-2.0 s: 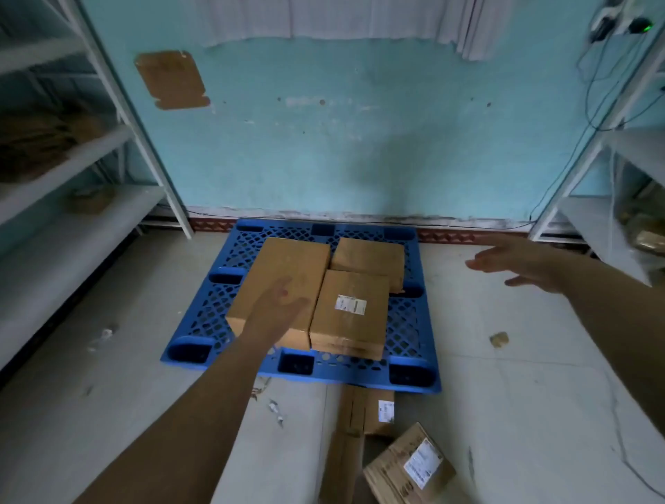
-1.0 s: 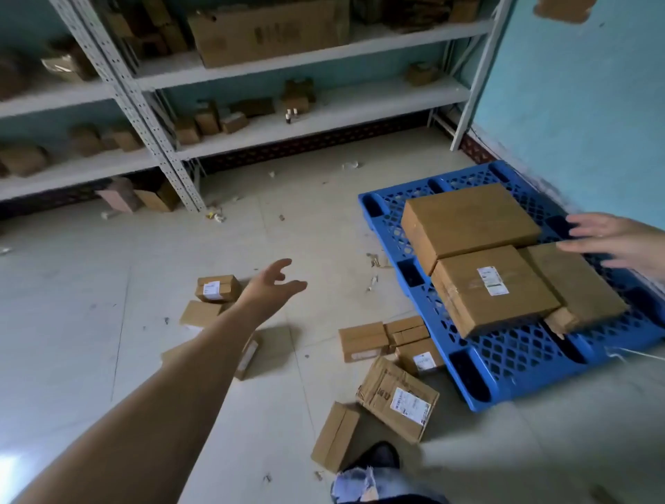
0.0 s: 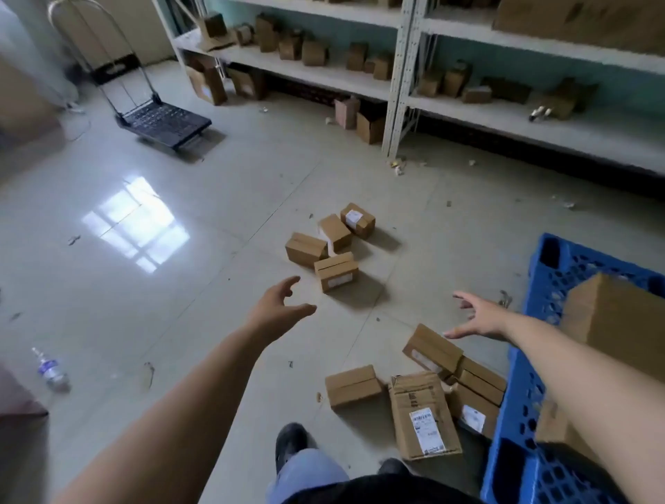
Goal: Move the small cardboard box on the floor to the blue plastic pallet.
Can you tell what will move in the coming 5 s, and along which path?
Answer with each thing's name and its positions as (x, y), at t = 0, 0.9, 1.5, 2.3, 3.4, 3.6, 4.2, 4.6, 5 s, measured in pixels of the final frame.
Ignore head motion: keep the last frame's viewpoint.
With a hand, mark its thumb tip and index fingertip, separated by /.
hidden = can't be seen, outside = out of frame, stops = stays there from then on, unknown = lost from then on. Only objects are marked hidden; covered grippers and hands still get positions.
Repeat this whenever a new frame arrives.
plain taped cardboard box: (353, 387) (356, 405) (363, 298) outside outside outside outside outside outside
left hand: (317, 302)/(301, 273) (333, 381)/(317, 378) (345, 286)/(338, 283) outside unknown
right hand: (440, 337)/(448, 294) (360, 381)/(375, 368) (377, 289)/(395, 289) outside unknown

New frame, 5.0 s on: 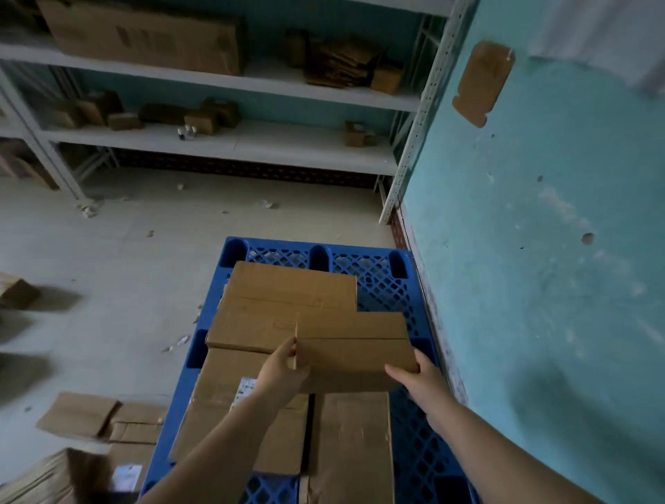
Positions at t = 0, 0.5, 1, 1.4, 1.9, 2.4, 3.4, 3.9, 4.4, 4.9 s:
plain taped cardboard box: (353, 351) (349, 386) (346, 368) (345, 374) stops
left hand: (308, 358)/(296, 333) (319, 392)/(315, 375) (320, 372)/(310, 357) (234, 389)/(217, 372) outside unknown
right hand: (380, 365)/(395, 348) (366, 399)/(384, 392) (360, 381)/(386, 367) (347, 366)/(376, 348) (15, 365)/(114, 266) unknown

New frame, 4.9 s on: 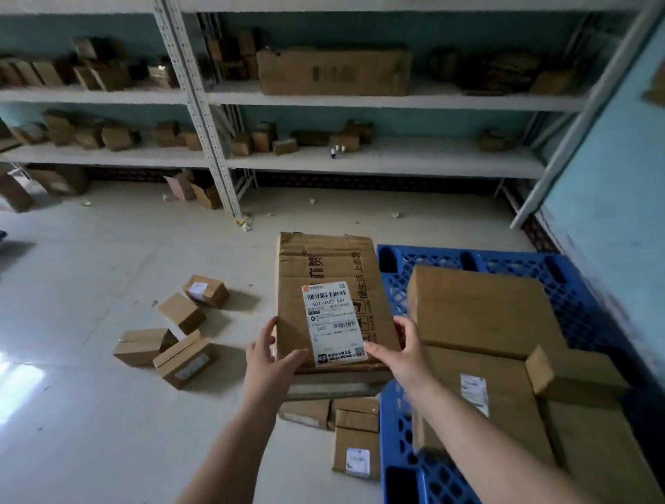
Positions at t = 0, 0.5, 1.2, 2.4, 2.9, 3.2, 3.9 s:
medium printed cardboard box with shipping label: (330, 310) (507, 336) (509, 377) hidden hidden hidden hidden
left hand: (312, 348)/(279, 312) (484, 364)/(462, 329) (492, 416)/(481, 385) (92, 285)/(57, 247) outside outside outside
right hand: (363, 344)/(384, 320) (531, 372)/(552, 358) (535, 412)/(559, 411) (227, 227)/(250, 188) (4, 298)/(44, 242) (12, 278)/(43, 238) (45, 249)/(76, 227)

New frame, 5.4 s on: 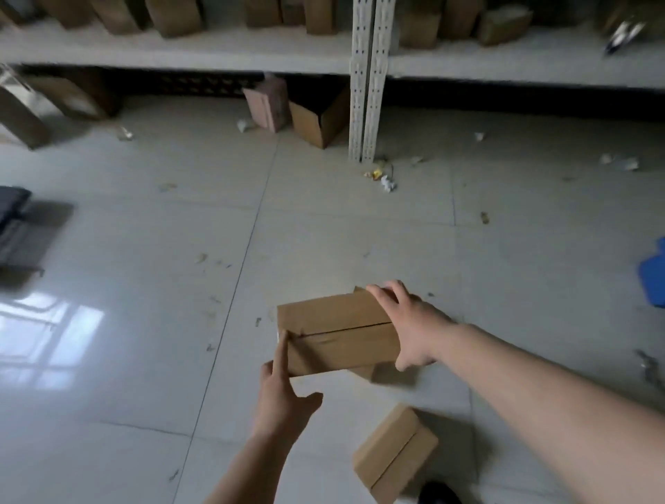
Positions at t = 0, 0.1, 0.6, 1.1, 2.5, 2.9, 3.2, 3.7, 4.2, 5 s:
small narrow taped cardboard box: (338, 333) (367, 285) hidden hidden hidden outside outside outside outside hidden
left hand: (320, 392)/(285, 330) (335, 355)/(289, 276) unknown
right hand: (401, 363)/(370, 283) (445, 334)/(412, 227) unknown

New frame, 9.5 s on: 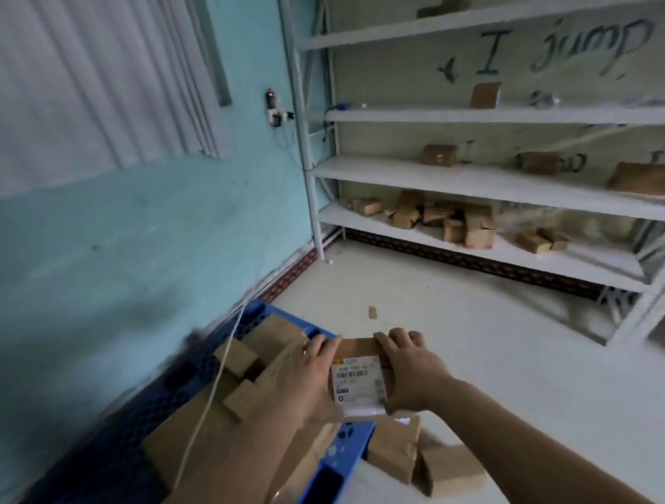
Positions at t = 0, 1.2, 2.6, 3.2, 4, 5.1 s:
small cardboard box with white and yellow label: (359, 378) (186, 292) (217, 355) (231, 293) hidden hidden
left hand: (347, 400)/(341, 328) (192, 322)/(156, 289) (231, 371)/(220, 371) (288, 269)/(282, 261) (660, 397)/outside outside
right hand: (378, 405)/(374, 328) (208, 306)/(186, 272) (228, 373)/(223, 359) (288, 262)/(288, 250) outside outside

